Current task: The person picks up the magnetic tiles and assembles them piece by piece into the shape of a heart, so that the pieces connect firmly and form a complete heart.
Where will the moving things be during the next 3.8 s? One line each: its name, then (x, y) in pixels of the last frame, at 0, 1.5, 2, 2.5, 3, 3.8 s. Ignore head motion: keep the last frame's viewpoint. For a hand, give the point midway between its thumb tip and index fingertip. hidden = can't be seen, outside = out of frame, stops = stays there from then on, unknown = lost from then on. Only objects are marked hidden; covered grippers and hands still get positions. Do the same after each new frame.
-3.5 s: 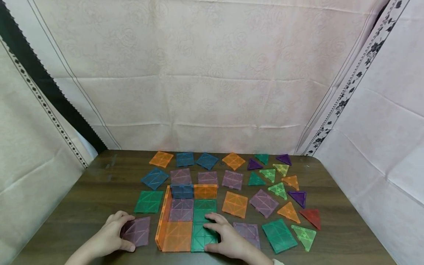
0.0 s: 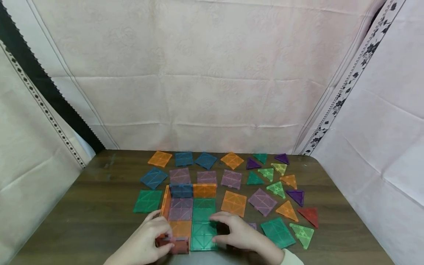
purple square magnetic tile: (249, 230) (244, 236) (230, 248) (206, 248) stops
right hand: (209, 228) (236, 232) (222, 241) (200, 243) (197, 244) (249, 221)

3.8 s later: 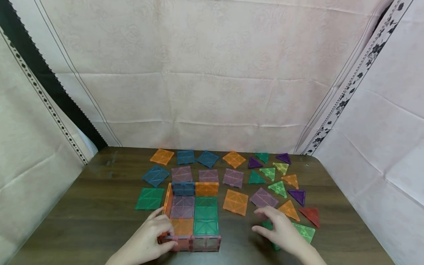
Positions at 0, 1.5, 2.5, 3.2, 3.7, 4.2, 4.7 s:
orange square magnetic tile: (235, 202) (235, 202) (229, 200) (220, 203) stops
right hand: (250, 220) (232, 204) (226, 197) (217, 195) (233, 197) (263, 221) (266, 230)

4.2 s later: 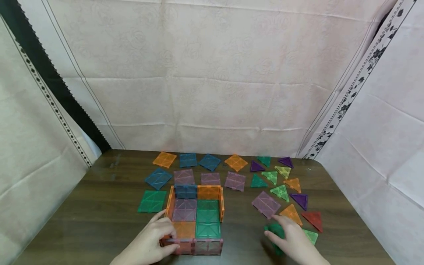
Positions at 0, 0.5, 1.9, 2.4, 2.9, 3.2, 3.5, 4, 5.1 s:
green square magnetic tile: (280, 237) (279, 237) (247, 230) (233, 231) (224, 230) stops
green square magnetic tile: (152, 202) (152, 202) (152, 202) (152, 202) (152, 202) (152, 202) (152, 202) (154, 202) (180, 183)
left hand: (176, 245) (177, 245) (177, 245) (177, 244) (177, 244) (175, 233) (155, 197) (152, 201) (179, 183)
right hand: (266, 224) (269, 234) (240, 224) (227, 221) (221, 219) (221, 216) (219, 220) stops

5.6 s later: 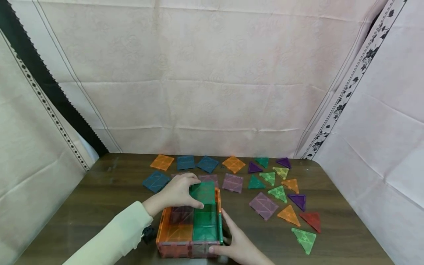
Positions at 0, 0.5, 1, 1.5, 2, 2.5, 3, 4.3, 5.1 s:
blue square magnetic tile: (156, 181) (156, 181) (156, 181) (156, 181) (158, 180) (161, 175) (190, 194) (207, 226) (207, 226)
left hand: (202, 194) (206, 199) (180, 173) (159, 173) (157, 180) (160, 174) (191, 192) (206, 206) (168, 164)

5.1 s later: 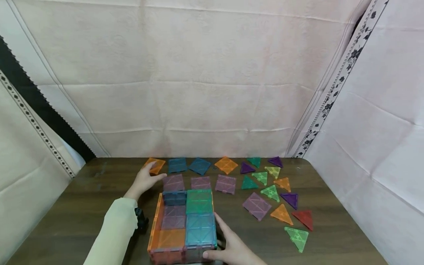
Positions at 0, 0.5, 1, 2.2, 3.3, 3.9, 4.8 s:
orange square magnetic tile: (154, 166) (152, 168) (152, 172) (166, 169) (172, 203) stops
left hand: (159, 167) (158, 171) (150, 169) (162, 172) (171, 201) (167, 177) (168, 185)

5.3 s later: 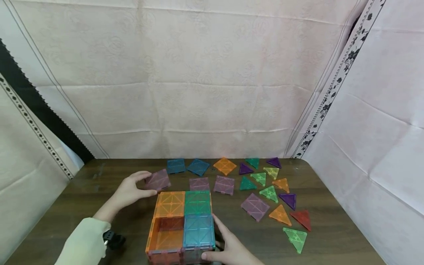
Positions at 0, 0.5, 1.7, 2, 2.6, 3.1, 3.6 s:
purple square magnetic tile: (166, 257) (166, 257) (166, 257) (166, 257) (149, 255) (122, 237) (119, 220)
purple square magnetic tile: (199, 255) (199, 255) (199, 255) (199, 255) (180, 250) (152, 233) (146, 217)
green square magnetic tile: (198, 202) (198, 202) (198, 202) (198, 202) (182, 199) (156, 186) (150, 176)
blue square magnetic tile: (199, 230) (199, 230) (199, 230) (199, 230) (180, 225) (151, 210) (145, 196)
orange square magnetic tile: (170, 204) (170, 204) (170, 204) (170, 204) (154, 201) (129, 188) (126, 176)
purple square magnetic tile: (157, 181) (158, 196) (167, 232) (167, 232) (150, 228) (123, 213) (119, 198)
multicolored magnetic tile box: (182, 227) (182, 227) (182, 227) (183, 227) (165, 223) (138, 209) (134, 196)
left hand: (153, 182) (153, 198) (158, 215) (156, 215) (141, 215) (115, 200) (112, 187)
right hand: (207, 228) (207, 228) (208, 224) (210, 212) (191, 203) (163, 190) (157, 179)

